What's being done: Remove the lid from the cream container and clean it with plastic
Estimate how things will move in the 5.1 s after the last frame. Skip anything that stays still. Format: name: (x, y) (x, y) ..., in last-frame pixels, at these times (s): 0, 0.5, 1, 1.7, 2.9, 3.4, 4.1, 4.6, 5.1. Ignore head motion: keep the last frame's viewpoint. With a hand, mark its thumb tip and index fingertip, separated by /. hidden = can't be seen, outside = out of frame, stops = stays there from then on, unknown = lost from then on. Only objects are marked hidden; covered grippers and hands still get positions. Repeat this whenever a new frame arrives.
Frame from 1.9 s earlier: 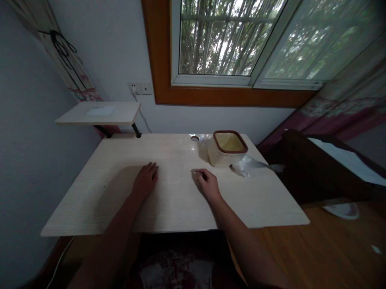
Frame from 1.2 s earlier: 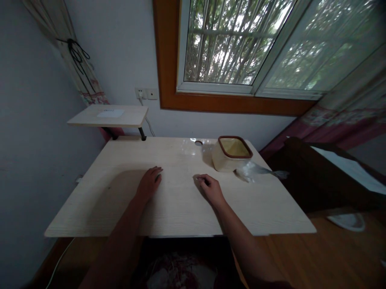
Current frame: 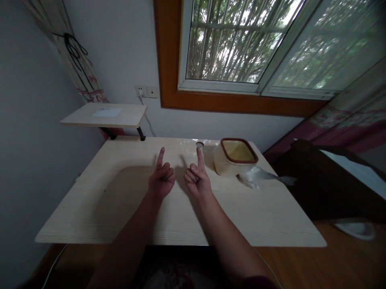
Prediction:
cream plastic container: (235, 158) (235, 158) (235, 158) (235, 158) (194, 161) (187, 163) stops
brown ring-shaped lid: (239, 151) (239, 151) (239, 151) (239, 151) (195, 156) (189, 157) (190, 158) (191, 157) (190, 152)
clear plastic liner bag: (235, 157) (235, 157) (235, 157) (235, 157) (192, 164) (187, 165) stops
left hand: (168, 171)/(164, 149) (171, 172)/(167, 152) (172, 172)/(166, 152) (161, 172)/(164, 172) (163, 174)/(165, 171) (163, 172)/(163, 167) (195, 175)/(194, 172) (194, 174)/(194, 172) (188, 166)/(188, 164)
right hand: (191, 169)/(199, 149) (191, 170)/(199, 153) (191, 171)/(199, 154) (236, 170)/(235, 165) (199, 175)/(195, 169) (198, 178)/(206, 162) (201, 176)/(203, 169) (206, 175)/(205, 176) (204, 177)/(203, 177)

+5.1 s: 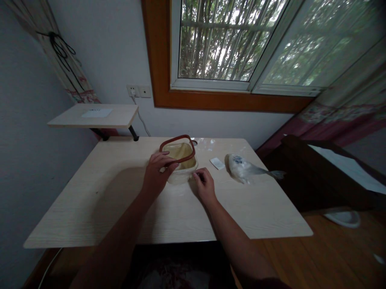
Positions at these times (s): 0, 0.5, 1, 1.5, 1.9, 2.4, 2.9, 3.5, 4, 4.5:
brown ring-shaped lid: (177, 149) (133, 157) (137, 169) (138, 172) stops
left hand: (177, 163)/(177, 162) (138, 167)/(136, 165) (141, 182)/(141, 179) (144, 181)/(144, 178) (159, 179)/(159, 171) (165, 175)/(164, 174) (160, 172)/(160, 172) (159, 167)/(158, 166) (150, 160)/(154, 165) (164, 155)/(158, 162)
right hand: (195, 174)/(194, 175) (194, 174)/(194, 175) (195, 174)/(195, 176) (195, 174)/(195, 175) (196, 175)/(197, 176) (196, 176)/(195, 175) (196, 176)/(195, 176) (198, 175)/(197, 173) (204, 169)/(201, 166) (192, 152)/(197, 161)

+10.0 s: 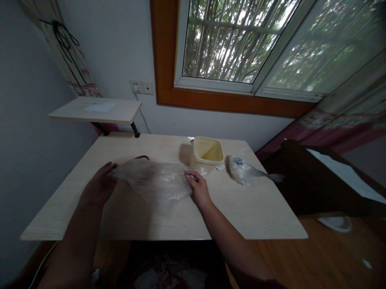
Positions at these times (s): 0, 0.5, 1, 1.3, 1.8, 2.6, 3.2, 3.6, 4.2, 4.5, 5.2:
clear plastic liner bag: (156, 184) (155, 186) (151, 193) (151, 192) (153, 193) (156, 192) (156, 191) (154, 184) (161, 194) stops
left hand: (113, 168)/(112, 164) (130, 186)/(125, 170) (119, 182)/(117, 173) (124, 184)/(126, 180) (123, 177)/(126, 183) (148, 168)/(147, 161) (153, 158)/(153, 160) (143, 146)/(141, 148) (152, 176)/(151, 178) (150, 170)/(152, 166) unknown
right hand: (187, 176)/(185, 174) (187, 177)/(186, 171) (195, 179)/(198, 179) (164, 202)/(163, 187) (168, 208)/(166, 184) (169, 209)/(166, 189) (169, 207)/(166, 189) (169, 206)/(166, 188) (164, 179)/(165, 166) (172, 182)/(164, 177) (166, 182)/(164, 180)

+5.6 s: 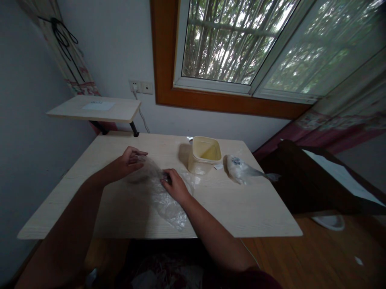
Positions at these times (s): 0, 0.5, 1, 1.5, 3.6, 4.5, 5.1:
clear plastic liner bag: (158, 189) (154, 181) (155, 183) (151, 184) (134, 189) (137, 190) (141, 184)
left hand: (142, 164)/(141, 155) (132, 147)/(129, 138) (130, 177)/(130, 168) (118, 171)/(119, 171) (104, 166)/(104, 157) (149, 147)/(144, 136) (144, 135)/(142, 127)
right hand: (162, 181)/(162, 173) (165, 179)/(169, 164) (166, 177)/(171, 164) (169, 177)/(172, 164) (162, 188)/(163, 173) (162, 189)/(159, 188) (162, 191)/(160, 188)

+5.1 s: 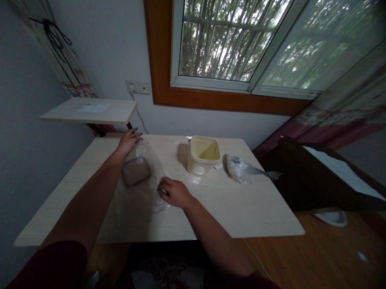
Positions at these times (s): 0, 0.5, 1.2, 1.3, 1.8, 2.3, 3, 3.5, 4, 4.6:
clear plastic liner bag: (139, 186) (134, 193) (130, 193) (129, 193) (129, 192) (130, 192) (134, 192) (135, 193) (136, 195) (145, 197)
left hand: (141, 136)/(139, 128) (150, 159)/(154, 153) (125, 151)/(125, 146) unknown
right hand: (160, 193)/(158, 190) (162, 190)/(157, 186) (162, 189)/(158, 185) (163, 189)/(158, 185) (162, 189)/(158, 186) (162, 191)/(158, 189) (162, 192)/(157, 189) (163, 192)/(157, 189) (164, 188)/(158, 185) (162, 168)/(161, 170)

